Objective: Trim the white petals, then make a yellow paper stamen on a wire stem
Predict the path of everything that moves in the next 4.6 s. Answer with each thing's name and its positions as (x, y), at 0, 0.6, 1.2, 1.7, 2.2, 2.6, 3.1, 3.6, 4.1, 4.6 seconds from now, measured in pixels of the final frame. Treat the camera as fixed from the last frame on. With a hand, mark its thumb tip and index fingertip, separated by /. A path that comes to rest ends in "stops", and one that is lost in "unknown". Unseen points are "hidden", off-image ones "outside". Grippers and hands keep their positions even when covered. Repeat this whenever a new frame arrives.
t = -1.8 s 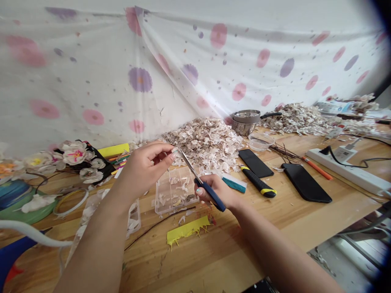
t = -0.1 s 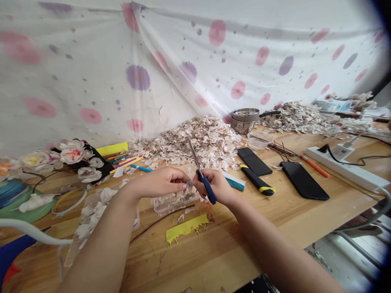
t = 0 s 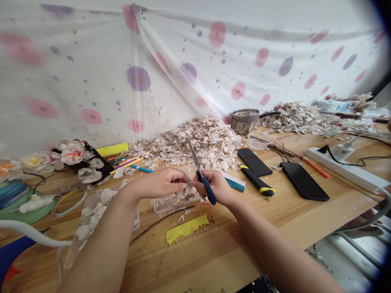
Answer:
blue-handled scissors: (201, 174) (206, 172) (217, 160) (200, 177) (199, 176) (199, 177) (199, 176) (200, 177) (200, 178) (201, 182)
white petal: (190, 184) (194, 177) (195, 164) (185, 154) (187, 155) (188, 156) (188, 156) (184, 160) (182, 165) (178, 171)
left hand: (188, 187)/(190, 190) (195, 176)/(195, 180) (199, 167)/(197, 171) (188, 158)/(187, 163) (188, 161)/(187, 160) (189, 161)/(188, 162) (189, 161)/(187, 165) (184, 163)/(181, 169) (185, 167)/(181, 174) (181, 174)/(175, 182)
right hand: (188, 185)/(197, 188) (195, 180)/(199, 183) (205, 165)/(207, 172) (200, 187)/(196, 191) (195, 187)/(193, 188) (195, 186)/(194, 189) (196, 185)/(197, 189) (198, 189)/(204, 195) (199, 192)/(210, 196) (197, 199)/(212, 198)

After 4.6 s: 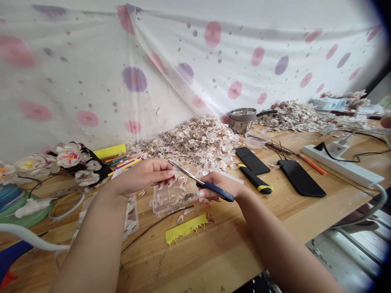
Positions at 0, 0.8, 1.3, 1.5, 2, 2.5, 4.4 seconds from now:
blue-handled scissors: (199, 181) (198, 181) (203, 168) (202, 170) (208, 170) (201, 173) (198, 176)
white petal: (176, 172) (172, 171) (179, 172) (189, 185) (194, 170) (173, 150) (181, 157)
left hand: (178, 174)/(172, 182) (173, 174)/(170, 179) (181, 176)/(175, 182) (191, 188)/(184, 193) (195, 172)/(192, 179) (173, 153)/(171, 152) (180, 159)/(181, 157)
right hand: (195, 198)/(211, 197) (195, 196)/(210, 196) (192, 177)/(205, 186) (190, 180)/(201, 189) (196, 176)/(200, 177) (201, 182)/(197, 188) (194, 182)/(198, 190)

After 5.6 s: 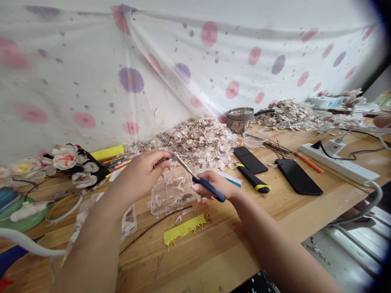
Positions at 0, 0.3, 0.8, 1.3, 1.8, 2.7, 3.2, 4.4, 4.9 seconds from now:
blue-handled scissors: (195, 177) (195, 176) (196, 178) (197, 180) (198, 182) (197, 183) (197, 183) (199, 174) (216, 155)
white petal: (172, 160) (167, 159) (163, 161) (162, 162) (162, 164) (163, 167) (130, 185) hidden hidden
left hand: (170, 161)/(171, 161) (165, 160)/(165, 152) (158, 162)/(164, 154) (157, 163)/(163, 156) (156, 164)/(164, 159) (151, 170)/(162, 164) (117, 187)/(130, 181) (97, 209)/(103, 208) (183, 186)/(185, 188)
right hand: (188, 192)/(205, 193) (189, 192)/(205, 192) (189, 193)/(207, 194) (192, 195)/(209, 196) (196, 197)/(213, 198) (194, 197)/(212, 198) (190, 194)/(207, 195) (191, 182)/(205, 186) (206, 162)/(211, 168)

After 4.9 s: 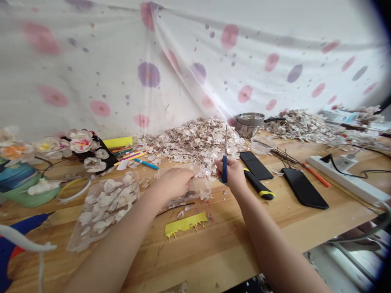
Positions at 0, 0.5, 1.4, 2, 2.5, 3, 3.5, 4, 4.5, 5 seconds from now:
blue-handled scissors: (225, 155) (219, 159) (215, 161) (214, 161) (214, 162) (214, 162) (221, 157) (225, 159) (210, 165) (214, 162)
white petal: hidden hidden hidden hidden hidden hidden (197, 156) (204, 163) (190, 161) hidden
left hand: (188, 182)/(190, 185) (188, 184)/(203, 182) (194, 189)/(203, 191) (192, 203)/(201, 203) (187, 212)/(195, 208) unknown
right hand: (214, 161)/(218, 168) (210, 166)/(212, 172) (206, 167)/(211, 174) (204, 167)/(209, 175) (204, 168)/(209, 175) (204, 169)/(210, 176) (208, 160)/(208, 171) (208, 161)/(210, 167) (198, 173)/(203, 177) unknown

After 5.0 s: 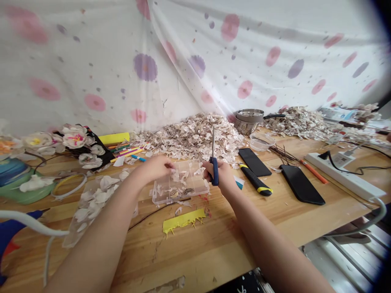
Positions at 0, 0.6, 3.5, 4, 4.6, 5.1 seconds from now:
blue-handled scissors: (212, 159) (217, 155) (212, 162) (212, 162) (232, 149) (230, 151)
left hand: (176, 171)/(177, 170) (204, 177)/(203, 177) (185, 172)/(185, 177) (185, 172)/(184, 176) (183, 171)/(182, 174) (176, 166)/(173, 165)

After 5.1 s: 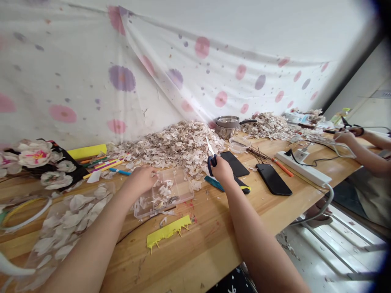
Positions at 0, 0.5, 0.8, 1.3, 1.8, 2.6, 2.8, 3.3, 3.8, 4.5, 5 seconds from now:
white petal: hidden hidden hidden (192, 163) (188, 170) (194, 161) (183, 162) (182, 165) (184, 168) (198, 157) (186, 166)
left hand: (159, 175)/(157, 174) (161, 176)/(158, 174) (165, 175)/(162, 176) (181, 174)/(181, 167) (183, 172)/(183, 175) (191, 173)/(190, 163) (188, 164)/(186, 163) (179, 162)/(178, 163) (181, 168)/(182, 166) (199, 189)/(201, 187) (184, 166)/(184, 165)
right hand: (210, 164)/(212, 164) (207, 165)/(209, 166) (212, 159)/(212, 160) (195, 162)/(201, 160) (189, 166)/(195, 162) (199, 158)/(204, 155) (189, 165)/(194, 160) (188, 164)/(192, 162) (187, 166)/(194, 163) (197, 158)/(204, 156) (188, 165)/(193, 162)

